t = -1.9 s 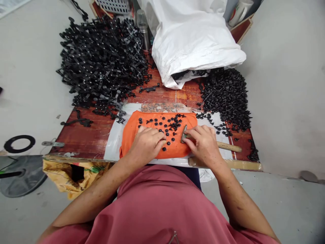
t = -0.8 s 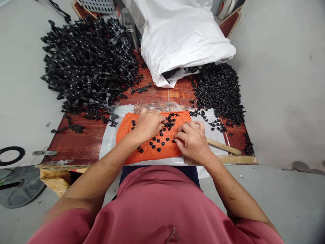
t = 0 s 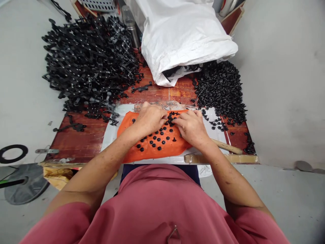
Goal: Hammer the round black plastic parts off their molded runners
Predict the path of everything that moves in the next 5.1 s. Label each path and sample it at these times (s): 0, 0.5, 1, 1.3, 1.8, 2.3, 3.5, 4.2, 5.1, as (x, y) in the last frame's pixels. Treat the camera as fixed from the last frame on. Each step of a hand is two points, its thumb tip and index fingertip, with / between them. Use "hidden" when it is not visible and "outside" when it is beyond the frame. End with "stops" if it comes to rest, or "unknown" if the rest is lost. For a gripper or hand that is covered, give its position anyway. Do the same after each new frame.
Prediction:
left hand: (163, 119)/(163, 122) (167, 125)/(164, 129) (166, 126)/(164, 129) (168, 122)/(165, 126) (163, 115)/(162, 116) (167, 114)/(165, 117) (167, 114)/(165, 117) (165, 111)/(163, 114) (164, 115)/(163, 118)
right hand: (176, 123)/(172, 124) (173, 124)/(172, 127) (177, 126)/(175, 128) (174, 121)/(173, 124) (179, 119)/(178, 122) (174, 119)/(175, 122) (175, 117)/(176, 120) (175, 111)/(175, 116) (180, 112)/(177, 115)

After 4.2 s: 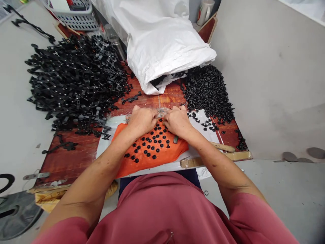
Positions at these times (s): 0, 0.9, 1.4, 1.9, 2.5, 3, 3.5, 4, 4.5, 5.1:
left hand: (156, 119)/(155, 122) (155, 124)/(154, 126) (158, 126)/(157, 129) (169, 128)/(166, 133) (167, 127)/(165, 131) (139, 140)/(141, 143) (111, 153)/(114, 152) (126, 136)/(128, 135) (127, 130)/(127, 132) (133, 130)/(133, 133)
right hand: (165, 118)/(167, 122) (170, 119)/(169, 122) (173, 121)/(174, 125) (173, 122)/(172, 126) (177, 124)/(177, 129) (174, 128)/(175, 132) (181, 131)/(180, 132) (186, 154)/(183, 153) (184, 152)/(182, 150) (184, 152)/(182, 150)

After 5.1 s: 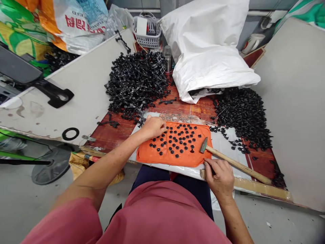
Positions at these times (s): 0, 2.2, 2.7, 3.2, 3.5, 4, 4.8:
hammer with wooden handle: (231, 161) (231, 161) (231, 161) (231, 161) (231, 161) (231, 161) (245, 162)
large white woven sack: (209, 50) hidden (237, 21) (221, 42) (216, 49) stops

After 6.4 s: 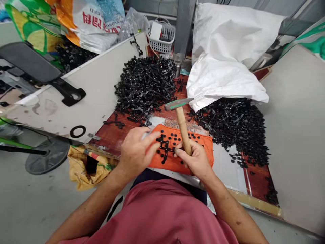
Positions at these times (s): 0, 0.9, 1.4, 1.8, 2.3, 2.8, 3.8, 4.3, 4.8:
hammer with wooden handle: (184, 130) (196, 168) (182, 162) (172, 158) (170, 159) (181, 158) (178, 160) (173, 164) (173, 160)
black plastic runner: (164, 148) (150, 155) (150, 156) (150, 156) (151, 155) (147, 151) (150, 152) (149, 153) (141, 157)
left hand: (162, 146)/(163, 138) (150, 152)/(147, 160) (150, 151)/(145, 160) (150, 153)/(145, 159) (149, 155)/(148, 155) (148, 152)/(150, 150) (152, 151)/(153, 151) (152, 152)/(152, 151) (138, 155)/(146, 161)
right hand: (173, 149)/(176, 150) (196, 177)/(193, 177) (187, 172)/(182, 159) (178, 168)/(171, 152) (176, 167)/(166, 152) (185, 168)/(182, 151) (183, 170)/(178, 153) (179, 170)/(171, 155) (178, 166)/(171, 152)

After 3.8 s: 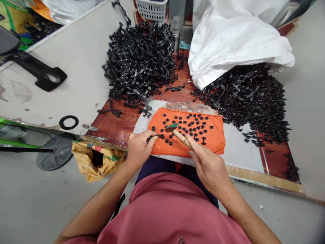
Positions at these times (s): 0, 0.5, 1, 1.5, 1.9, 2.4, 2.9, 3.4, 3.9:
hammer with wooden handle: (186, 142) (181, 148) (180, 143) (192, 142) (190, 142) (190, 141) (185, 135) (179, 136) (192, 134)
black plastic runner: (153, 138) (153, 139) (144, 143) (150, 130) (151, 137) (154, 137) stops
left hand: (156, 136)/(156, 137) (155, 138)/(156, 137) (141, 142)/(150, 147) (151, 130)/(156, 120) (153, 125)/(155, 126) (155, 125)/(156, 126) stops
right hand: (193, 153)/(186, 135) (188, 154)/(178, 139) (186, 150)/(176, 135) (198, 152)/(191, 135) (196, 153)/(190, 137) (196, 151)/(190, 136) (190, 144)/(183, 128) (186, 144)/(177, 128) (198, 144)/(192, 126)

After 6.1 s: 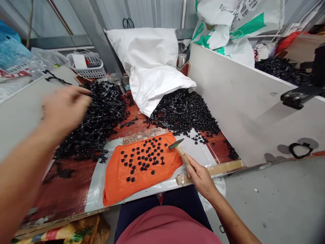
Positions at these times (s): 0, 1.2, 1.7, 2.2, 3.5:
hammer with wooden handle: (185, 160) (187, 159) (186, 158) (182, 163) (156, 171)
black plastic runner: hidden (117, 170) (120, 188) (122, 189) (117, 185)
left hand: (109, 104)/(111, 104) (115, 167)/(113, 177) (117, 185)/(116, 198) (120, 185)/(117, 198) (116, 187)/(121, 186)
right hand: (189, 167)/(185, 154) (187, 166)/(184, 157) (186, 166)/(183, 158) (183, 170)/(180, 158) (162, 180)/(154, 164)

